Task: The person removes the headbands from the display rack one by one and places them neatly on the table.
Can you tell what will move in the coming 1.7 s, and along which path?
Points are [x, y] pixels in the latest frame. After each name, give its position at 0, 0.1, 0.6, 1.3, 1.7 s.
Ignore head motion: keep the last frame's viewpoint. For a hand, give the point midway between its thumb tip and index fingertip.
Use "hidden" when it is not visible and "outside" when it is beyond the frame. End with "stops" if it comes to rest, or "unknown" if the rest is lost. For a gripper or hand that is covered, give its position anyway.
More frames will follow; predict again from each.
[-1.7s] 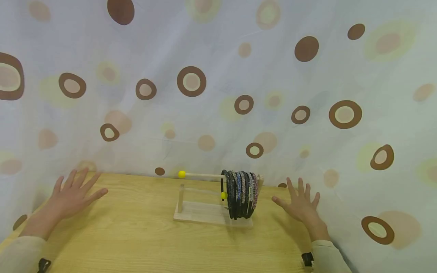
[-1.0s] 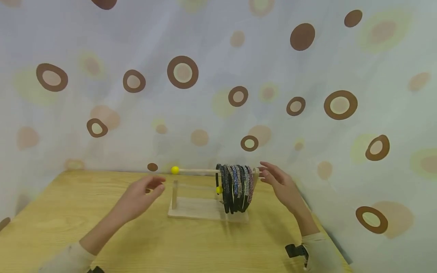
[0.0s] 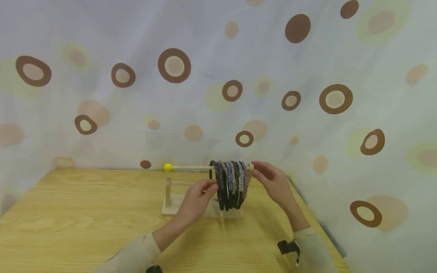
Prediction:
dark toothed headband: [216, 182] [216, 182] [215, 182] [197, 162] [183, 161]
left hand: [224, 181] [225, 183] [221, 179] [198, 158] [175, 155]

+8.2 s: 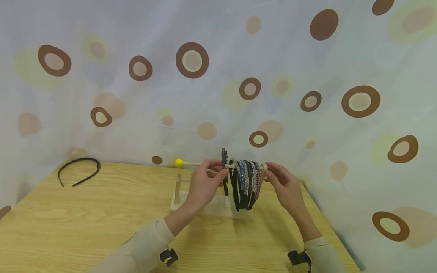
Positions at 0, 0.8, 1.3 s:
black toothed headband: [225, 171] [216, 148] [202, 136]
left hand: [230, 165] [215, 152] [192, 138]

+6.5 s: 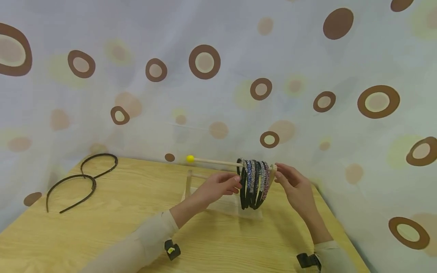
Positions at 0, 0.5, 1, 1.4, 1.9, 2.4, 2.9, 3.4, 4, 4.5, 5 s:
silver rhinestone headband: [242, 183] [242, 182] [243, 181] [239, 179] [226, 172] [212, 169] [197, 166] [182, 159] [171, 156] [150, 150] [137, 162]

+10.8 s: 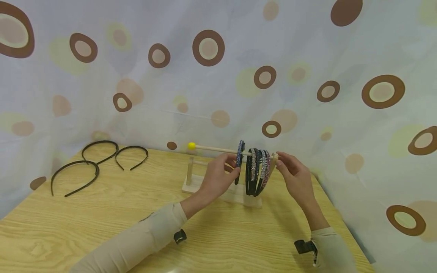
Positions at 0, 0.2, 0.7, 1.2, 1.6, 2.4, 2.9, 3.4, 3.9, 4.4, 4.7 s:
blue rhinestone headband: [240, 162] [240, 159] [238, 148] [231, 136] [226, 129] [219, 124] [192, 139] [148, 155] [128, 172] [119, 181] [117, 184]
left hand: [244, 162] [242, 160] [237, 151] [231, 142] [224, 136] [206, 129] [179, 141] [137, 154] [119, 167] [110, 173] [108, 178]

